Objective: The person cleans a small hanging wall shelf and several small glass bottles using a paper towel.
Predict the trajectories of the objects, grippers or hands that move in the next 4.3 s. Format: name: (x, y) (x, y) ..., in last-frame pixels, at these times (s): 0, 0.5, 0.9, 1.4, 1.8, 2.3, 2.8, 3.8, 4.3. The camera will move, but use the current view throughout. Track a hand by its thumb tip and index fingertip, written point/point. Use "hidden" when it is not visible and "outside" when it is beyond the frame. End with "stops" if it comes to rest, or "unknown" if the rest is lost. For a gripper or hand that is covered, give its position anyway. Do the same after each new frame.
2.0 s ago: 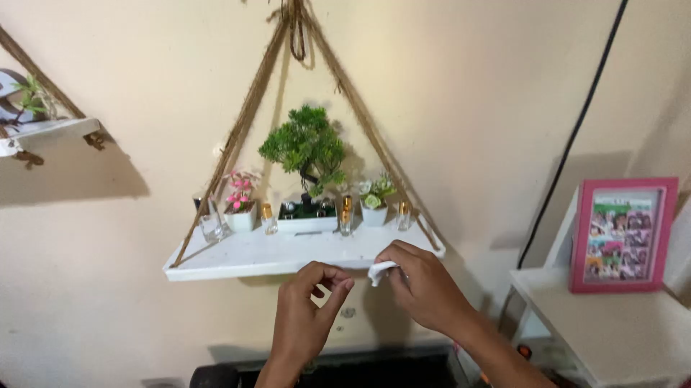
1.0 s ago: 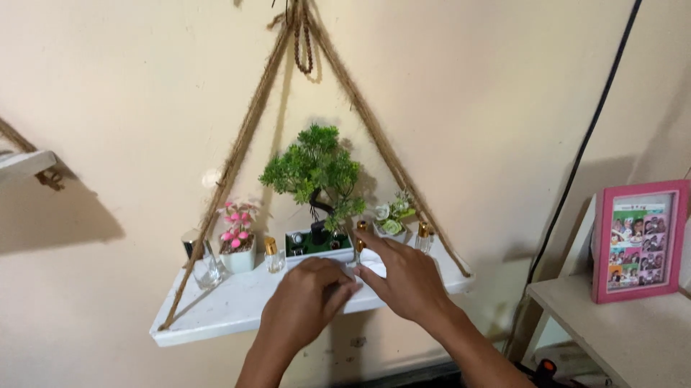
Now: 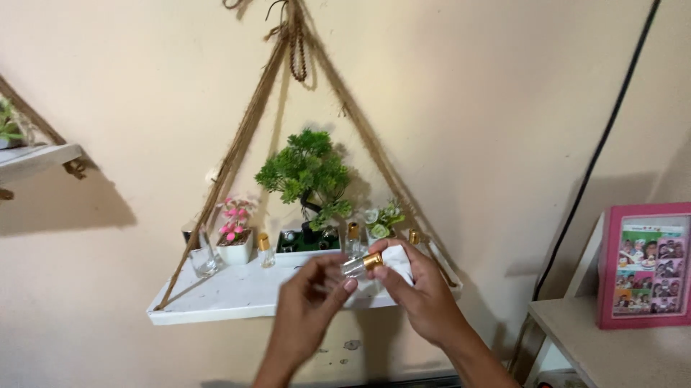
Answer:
white paper towel: (396, 264) (444, 270) (498, 277) (623, 308) (644, 321) (634, 325) (639, 330) (604, 331) (477, 275)
small glass bottle with gold cap: (362, 265) (406, 265) (461, 272) (581, 297) (615, 319) (581, 302) (582, 298) (577, 309) (577, 309)
left hand: (353, 285)/(348, 264) (391, 280)/(388, 263) (447, 288)/(444, 273) (574, 322)/(561, 296) (609, 349)/(590, 320) (581, 310)/(574, 297) (585, 311)/(573, 295) (416, 294)/(416, 288) (390, 279)/(389, 267)
right hand: (377, 270)/(371, 256) (421, 274)/(412, 251) (473, 275)/(463, 265) (594, 306)/(595, 298) (619, 325)/(614, 323) (610, 325)/(614, 328) (618, 328)/(617, 321) (576, 326)/(583, 346) (454, 275)/(463, 280)

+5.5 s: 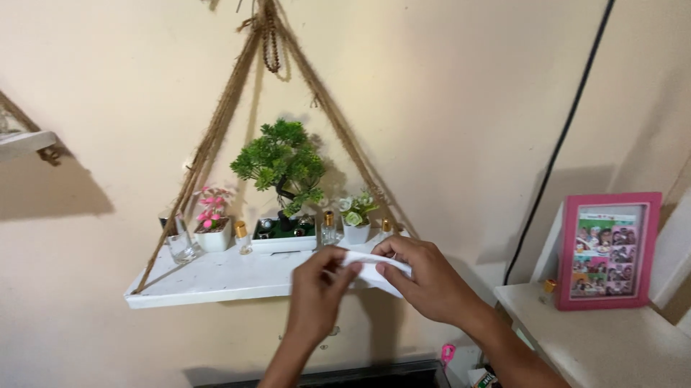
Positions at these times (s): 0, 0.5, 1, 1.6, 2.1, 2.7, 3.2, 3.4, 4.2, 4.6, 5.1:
white paper towel: (373, 269) (286, 254) (290, 256) (281, 259) (270, 262) (268, 261) (276, 262) (276, 261) (502, 254) (677, 293) outside
left hand: (358, 266)/(353, 263) (255, 273)/(263, 253) (241, 290)/(259, 269) (258, 292)/(270, 261) (250, 296)/(259, 260) (251, 296)/(257, 260) (269, 292)/(265, 265) (268, 289)/(263, 266) (466, 274)/(468, 243) (611, 324)/(616, 290) (622, 332)/(626, 301)
right hand: (378, 266)/(378, 262) (325, 263)/(320, 258) (351, 270)/(329, 255) (308, 291)/(296, 251) (291, 308)/(286, 259) (293, 301)/(283, 261) (287, 286)/(290, 268) (288, 283)/(290, 270) (517, 267)/(518, 258) (690, 306)/outside outside

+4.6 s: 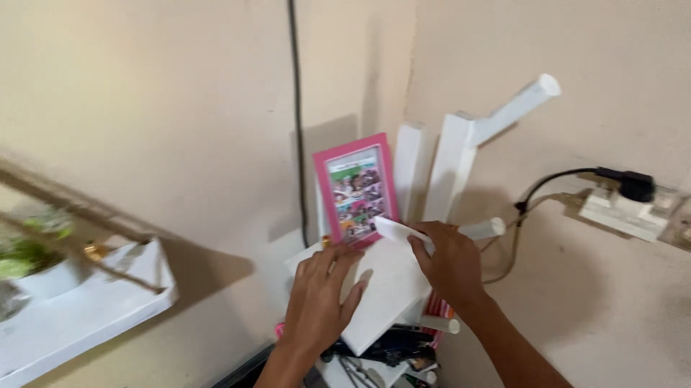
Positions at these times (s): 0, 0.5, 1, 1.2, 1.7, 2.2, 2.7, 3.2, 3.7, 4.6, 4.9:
white paper towel: (399, 233) (420, 248) (421, 245) (411, 247) (437, 253) stops
small glass bottle with green-jeweled gold cap: (103, 259) (103, 259) (103, 259) (103, 259) (103, 259) (103, 259) (103, 259) (103, 259) (103, 259) (155, 251) (134, 371)
left hand: (361, 285)/(356, 253) (377, 282)/(374, 254) (351, 281)/(344, 252) (339, 286)/(333, 254) (259, 301)/(251, 265) (178, 319)/(165, 301) outside/(89, 361) outside/(50, 387) outside outside outside
right hand: (410, 239)/(412, 226) (429, 247)/(441, 232) (432, 242)/(435, 237) (401, 250)/(405, 236) (297, 263)/(297, 238) (241, 278)/(236, 255) (202, 307)/(195, 292) (140, 318)/(124, 296) (134, 275)/(114, 248) (145, 253)/(143, 234) outside/(91, 370)

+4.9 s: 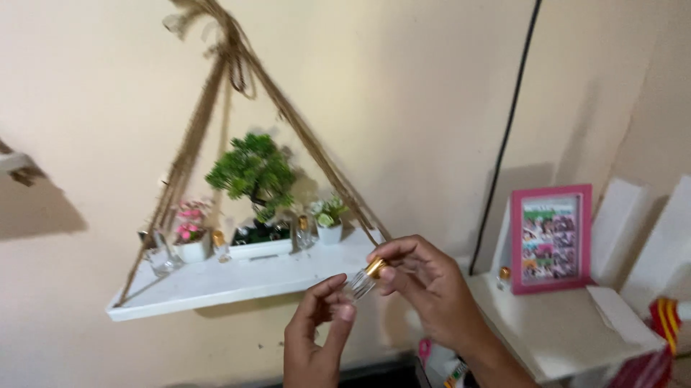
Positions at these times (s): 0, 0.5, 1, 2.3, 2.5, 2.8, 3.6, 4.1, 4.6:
small glass bottle with green-jeweled gold cap: (365, 278) (373, 270) (400, 262) (383, 265) (371, 267) (360, 270) (375, 268) (385, 278) (384, 280)
left hand: (350, 307)/(342, 281) (365, 291)/(356, 276) (394, 283)/(383, 271) (383, 283)/(371, 272) (369, 287)/(354, 273) (358, 292)/(342, 279) (380, 290)/(359, 280) (391, 289)/(374, 281) (389, 294)/(370, 290)
right hand: (385, 269)/(378, 257) (396, 263)/(388, 249) (422, 256)/(406, 242) (401, 255)/(386, 247) (396, 258)/(380, 246) (384, 262)/(370, 246) (399, 258)/(383, 243) (404, 285)/(396, 264) (405, 279)/(393, 262)

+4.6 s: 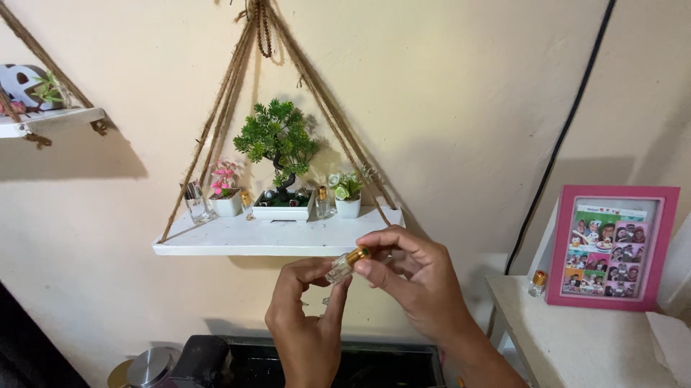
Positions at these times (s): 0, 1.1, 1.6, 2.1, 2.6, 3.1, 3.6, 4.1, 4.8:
small glass bottle with green-jeweled gold cap: (347, 264) (359, 252) (360, 251) (362, 252) (366, 247) (365, 243) stops
left hand: (346, 278)/(325, 270) (351, 275)/(334, 257) (354, 277)/(334, 260) (356, 276)/(341, 260) (362, 272)/(343, 255) (360, 263)/(343, 248) stops
right hand: (361, 266)/(358, 248) (379, 246)/(370, 229) (382, 244)/(373, 225) (383, 244)/(375, 224) (385, 239)/(377, 223) stops

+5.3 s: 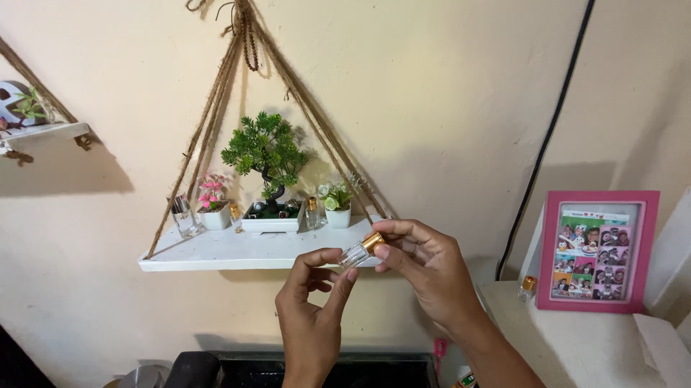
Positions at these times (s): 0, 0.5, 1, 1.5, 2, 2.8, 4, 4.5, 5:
small glass bottle with green-jeweled gold cap: (362, 251) (382, 269) (485, 284) (524, 296) stops
small glass bottle with dark-jeweled gold cap: (313, 212) (313, 212) (313, 212) (313, 212) (313, 212) (313, 212) (314, 212) (336, 256) (379, 244)
left hand: (356, 270)/(341, 259) (383, 287)/(370, 271) (488, 299)/(475, 279) (526, 307)/(514, 293) (537, 306)/(513, 280) (341, 255)/(335, 246) (311, 211)/(310, 204) (332, 234)/(331, 226) (366, 256)/(367, 239)
right hand: (380, 246)/(373, 229) (401, 265)/(392, 248) (489, 284)/(479, 265) (576, 297)/(563, 289) (579, 288)/(562, 280) (391, 259)/(386, 254) (329, 271)/(331, 257) (342, 262)/(337, 240) (394, 239)/(375, 219)

